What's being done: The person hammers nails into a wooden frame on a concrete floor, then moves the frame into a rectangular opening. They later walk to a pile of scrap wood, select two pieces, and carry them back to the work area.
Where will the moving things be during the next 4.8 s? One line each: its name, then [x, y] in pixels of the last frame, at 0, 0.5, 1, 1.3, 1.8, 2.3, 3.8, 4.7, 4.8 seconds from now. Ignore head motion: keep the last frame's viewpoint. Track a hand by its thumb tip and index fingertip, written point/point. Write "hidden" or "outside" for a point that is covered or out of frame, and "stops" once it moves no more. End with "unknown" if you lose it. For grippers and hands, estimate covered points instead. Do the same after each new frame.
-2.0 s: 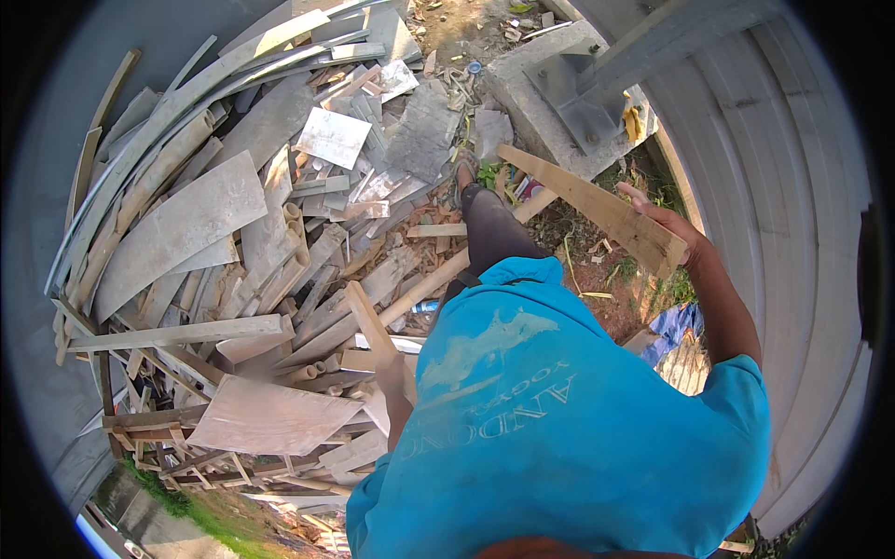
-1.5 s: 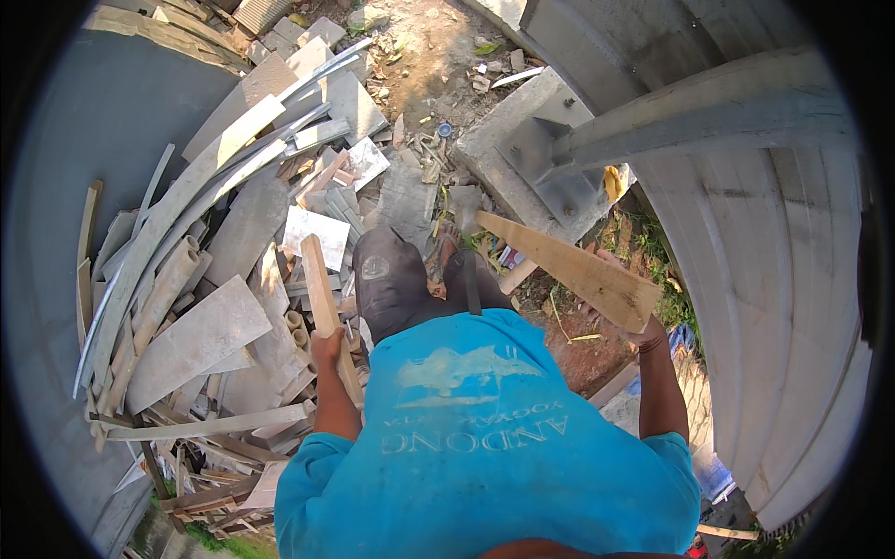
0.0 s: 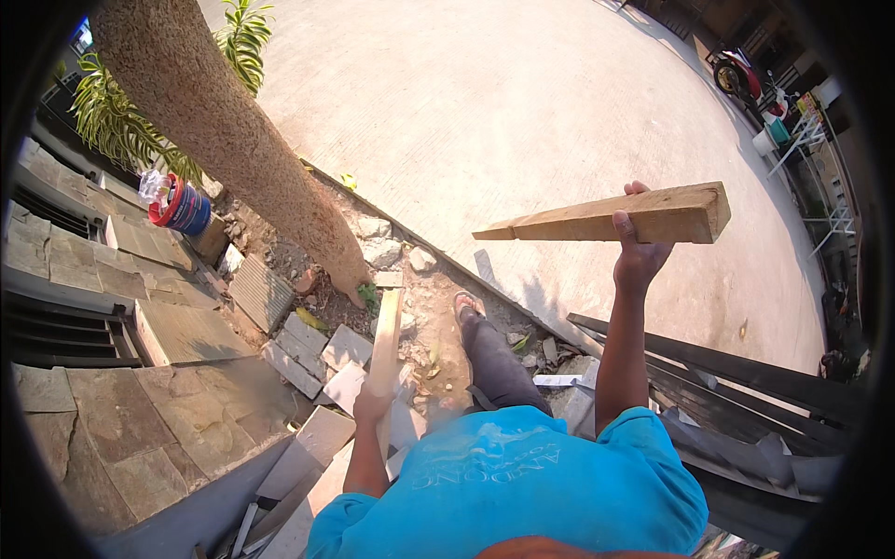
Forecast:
long thick wooden beam: [601, 221] [543, 78] [519, 52] [515, 9] outside outside outside outside outside
short pale wooden plank: [382, 366] [374, 191] [341, 147] [342, 91] [357, 39] outside outside outside outside
left hand: [396, 395]/[373, 387] [382, 218]/[358, 221] [348, 157]/[336, 171] [347, 98]/[335, 109] [365, 39]/[354, 50] outside outside outside outside
right hand: [615, 210]/[652, 188] [539, 67]/[568, 50] [516, 40]/[543, 38] [513, 0]/outside outside outside outside outside outside

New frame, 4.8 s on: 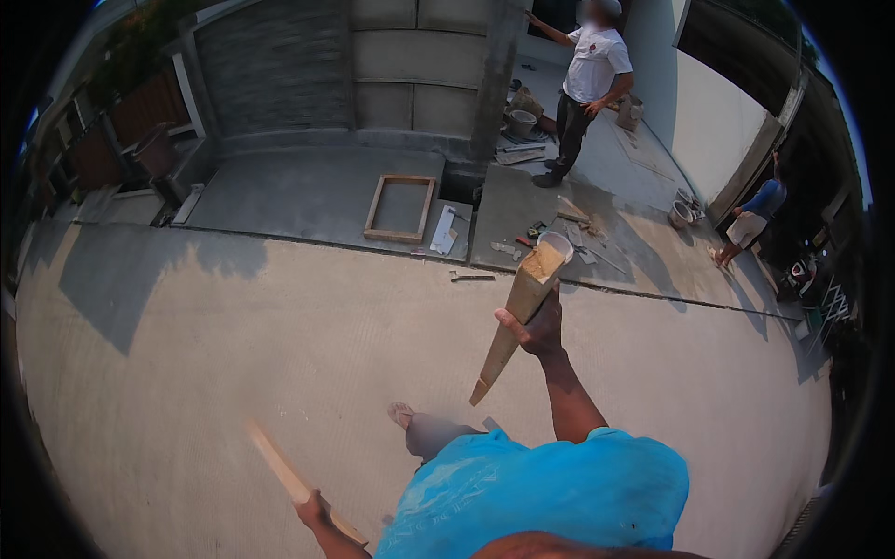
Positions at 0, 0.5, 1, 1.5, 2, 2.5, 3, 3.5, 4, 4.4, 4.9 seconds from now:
long thick wooden beam: [515, 319] [331, 192] [252, 146] [192, 136] [158, 147] [165, 145] [166, 174] [172, 216] [185, 238] stops
short pale wooden plank: [296, 484] [216, 396] [172, 322] [158, 233] [169, 199] [159, 189] [152, 182] [164, 212] [180, 234] stops
left hand: [320, 492]/[311, 495] [297, 423]/[293, 432] [186, 301]/[194, 315] [155, 246]/[169, 247] [168, 210]/[182, 212] [157, 181]/[171, 183] [161, 186]/[165, 194] [174, 218]/[168, 228] [189, 242]/[182, 251] [171, 255]/[167, 261] [189, 200]/[193, 204]
right hand: [496, 313]/[529, 275] [327, 194]/[352, 159] [251, 146]/[266, 125] [189, 127]/[201, 108] [160, 140]/[171, 123] [155, 132]/[165, 114] [183, 171]/[190, 173] [205, 202]/[207, 200] [211, 191]/[213, 186] [214, 191]/[217, 188] [215, 162]/[226, 165]

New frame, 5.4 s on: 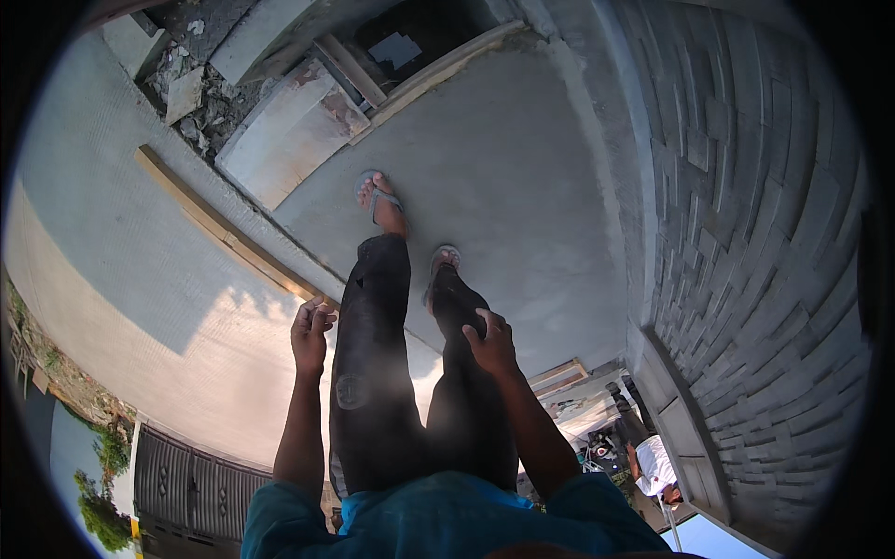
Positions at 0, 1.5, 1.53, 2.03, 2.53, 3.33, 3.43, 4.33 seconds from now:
left hand: [323, 307]/[324, 300] [409, 322]/[403, 311] [417, 327]/[412, 316] [565, 356]/[565, 347] [565, 408]/[567, 396] [535, 408]/[536, 399] [529, 411]/[531, 406] [501, 453]/[502, 449]
right hand: [465, 327]/[481, 307] [530, 146]/[528, 130] [527, 139]/[526, 125] [372, 264]/[365, 250] [387, 372]/[384, 365] [453, 484]/[453, 483] [465, 487]/[464, 486] [447, 484]/[446, 482]

